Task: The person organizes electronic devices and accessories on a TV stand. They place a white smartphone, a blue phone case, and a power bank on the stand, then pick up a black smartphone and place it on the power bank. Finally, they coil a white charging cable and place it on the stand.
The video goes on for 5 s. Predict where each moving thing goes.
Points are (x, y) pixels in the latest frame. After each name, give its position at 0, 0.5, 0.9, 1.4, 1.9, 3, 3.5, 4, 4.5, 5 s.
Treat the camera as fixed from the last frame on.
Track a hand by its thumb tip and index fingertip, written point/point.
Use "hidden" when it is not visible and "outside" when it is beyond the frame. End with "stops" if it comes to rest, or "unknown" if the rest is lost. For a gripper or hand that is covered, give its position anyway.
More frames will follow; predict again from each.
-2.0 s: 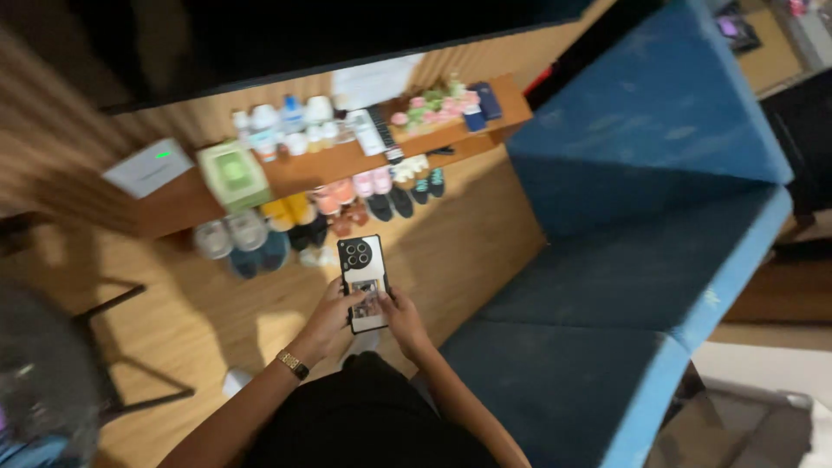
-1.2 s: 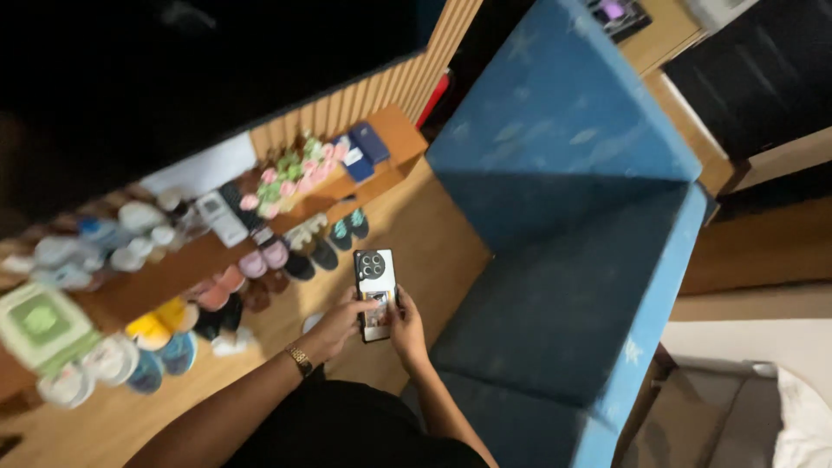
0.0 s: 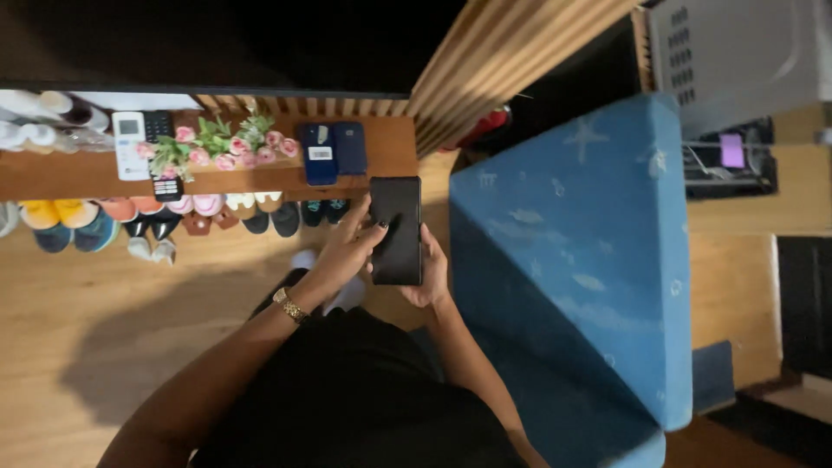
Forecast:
white smartphone with black-edged case: (395, 230) (403, 211) (425, 199) (436, 182) (433, 191) (439, 189) (432, 187) (426, 189) (427, 192) (425, 196)
left hand: (388, 225)/(369, 195) (394, 181)/(383, 171) (417, 170)/(405, 159) (421, 157)/(407, 152) (426, 186)/(404, 164) (431, 183)/(412, 160) (435, 174)/(409, 157) (435, 166)/(404, 162) (432, 174)/(404, 167) (433, 174)/(397, 183)
right hand: (421, 214)/(387, 219) (410, 229)/(408, 204) (442, 195)/(417, 196) (456, 166)/(432, 184) (443, 197)/(432, 186) (456, 216)/(439, 180) (446, 220)/(434, 179) (445, 232)/(432, 179) (449, 223)/(436, 183) (435, 182)/(425, 202)

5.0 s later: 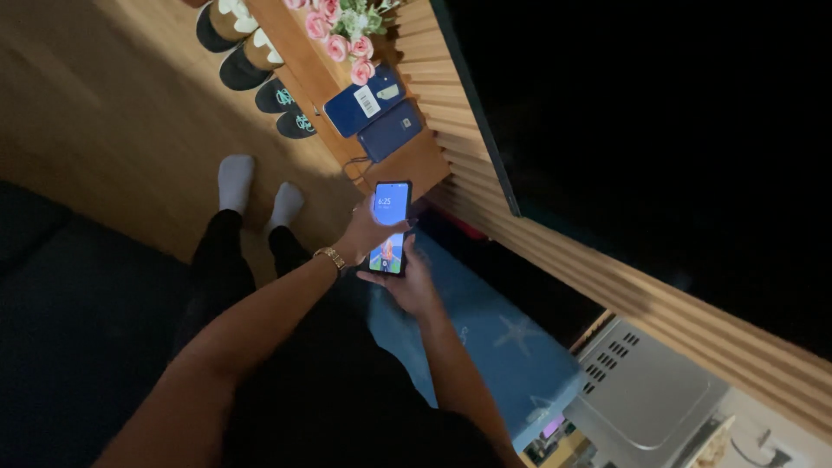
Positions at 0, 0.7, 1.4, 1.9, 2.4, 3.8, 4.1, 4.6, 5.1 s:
white smartphone with black-edged case: (389, 229) (386, 213) (384, 192) (388, 189) (384, 181) (376, 180) (379, 181) (385, 176) (389, 171)
left hand: (413, 223)/(375, 192) (393, 208)/(373, 195) (367, 211)/(366, 213) (365, 223)/(360, 194) (367, 225)/(354, 197) (372, 215)/(356, 190) (372, 213)/(356, 190) (361, 172)/(364, 129) (361, 166)/(364, 128)
right hand: (410, 231)/(383, 233) (401, 206)/(383, 204) (390, 179)/(386, 196) (383, 170)/(397, 190) (374, 161)/(428, 174) (367, 157)/(406, 187) (383, 167)/(420, 193) (383, 185)/(418, 186) (375, 175)/(420, 178)

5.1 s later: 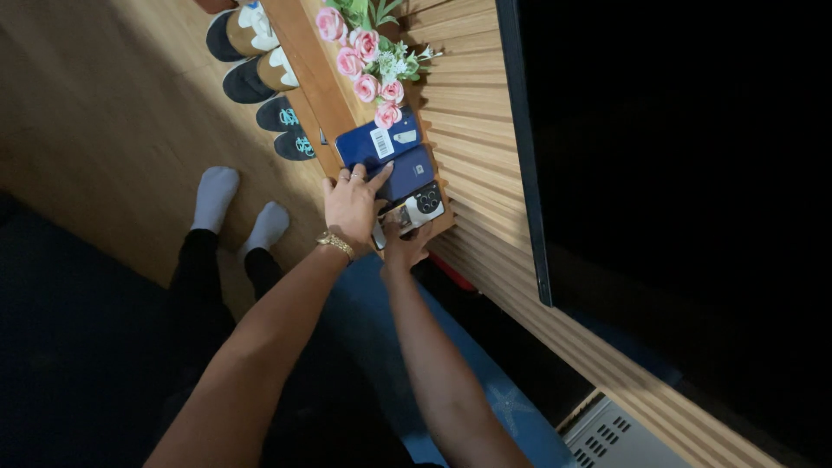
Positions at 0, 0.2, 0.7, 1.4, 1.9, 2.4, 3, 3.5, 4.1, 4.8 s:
white smartphone with black-edged case: (410, 213) (411, 211) (409, 204) (398, 185) (402, 150) stops
left hand: (381, 203)/(391, 168) (382, 204)/(393, 168) (380, 198)/(391, 166) (377, 211)/(394, 167) (192, 32)/outside outside unknown
right hand: (391, 213)/(431, 223) (390, 206)/(431, 222) (412, 209)/(402, 216) (398, 177)/(412, 185) (213, 9)/outside outside unknown

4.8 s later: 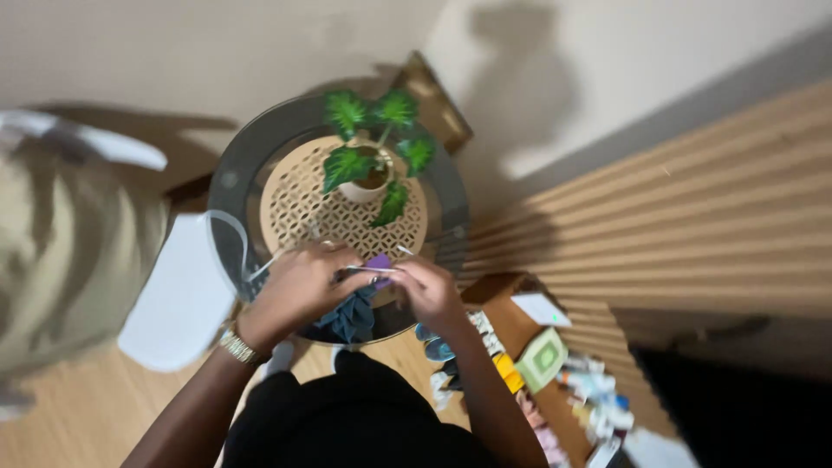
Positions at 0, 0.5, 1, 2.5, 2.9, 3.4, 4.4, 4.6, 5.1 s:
white charging cable: (331, 268) (459, 318) (420, 340) (503, 415) (534, 429) (506, 436) (514, 467) (504, 442) (511, 349)
left hand: (371, 278)/(356, 274) (386, 285)/(379, 290) (505, 418)/(474, 412) (552, 446)/(543, 449) (557, 467)/outside (559, 454)/outside outside (525, 466)/(515, 465) (599, 391)/(625, 398)
right hand: (390, 273)/(385, 270) (640, 410)/(626, 406) (532, 442)/(544, 413) outside (580, 467)/(575, 461) (574, 463)/(568, 447) outside (544, 452)/(533, 444) (503, 426)/(507, 394)

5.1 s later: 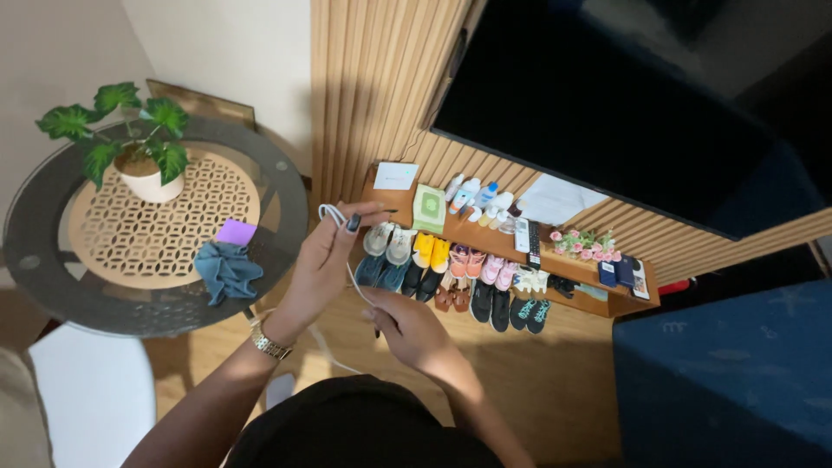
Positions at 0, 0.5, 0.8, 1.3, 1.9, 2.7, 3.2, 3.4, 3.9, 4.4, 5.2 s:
white charging cable: (347, 254) (337, 268) (378, 271) (393, 257) (408, 293) (398, 257) (434, 308) (430, 282) (407, 261) (408, 280) (459, 322)
left hand: (353, 220)/(377, 207) (326, 210)/(344, 217) (385, 265)/(381, 285) (390, 230)/(410, 235) (408, 317)/(397, 314) (420, 279)/(403, 282) (418, 326)/(401, 347) (415, 278)/(402, 278) (416, 266)/(423, 270) (420, 295)/(406, 307) (469, 305)/(456, 323)
right hand: (368, 310)/(353, 286) (377, 330)/(361, 319) (409, 297)/(403, 294) (412, 302)/(400, 295) (442, 300)/(444, 303) (410, 316)/(403, 305) (456, 298)/(457, 292) (454, 286)/(447, 278) (418, 321)/(422, 328) (420, 313)/(417, 309) (474, 307)/(470, 302)

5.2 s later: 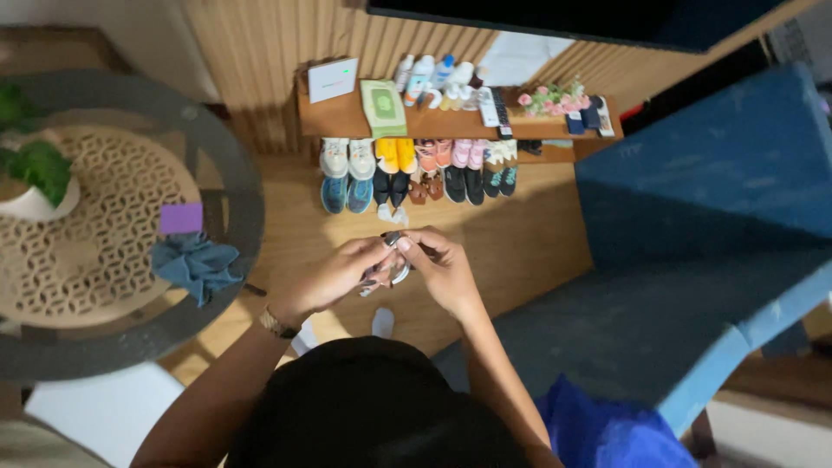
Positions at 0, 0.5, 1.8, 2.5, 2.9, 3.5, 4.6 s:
white charging cable: (391, 264) (483, 272) (686, 220) (749, 133) (784, 106) (719, 79) (649, 18)
left hand: (394, 243)/(389, 266) (477, 252)/(470, 269) (690, 205)/(671, 215) (761, 103)/(744, 126) (780, 82)/(772, 107) (713, 68)/(699, 82) (672, 13)/(661, 16)
right hand: (400, 241)/(394, 238) (492, 261)/(495, 241) (705, 213)/(697, 220) (769, 126)/(757, 125) (797, 91)/(801, 81) (739, 57)/(737, 56) (638, 13)/(631, 15)

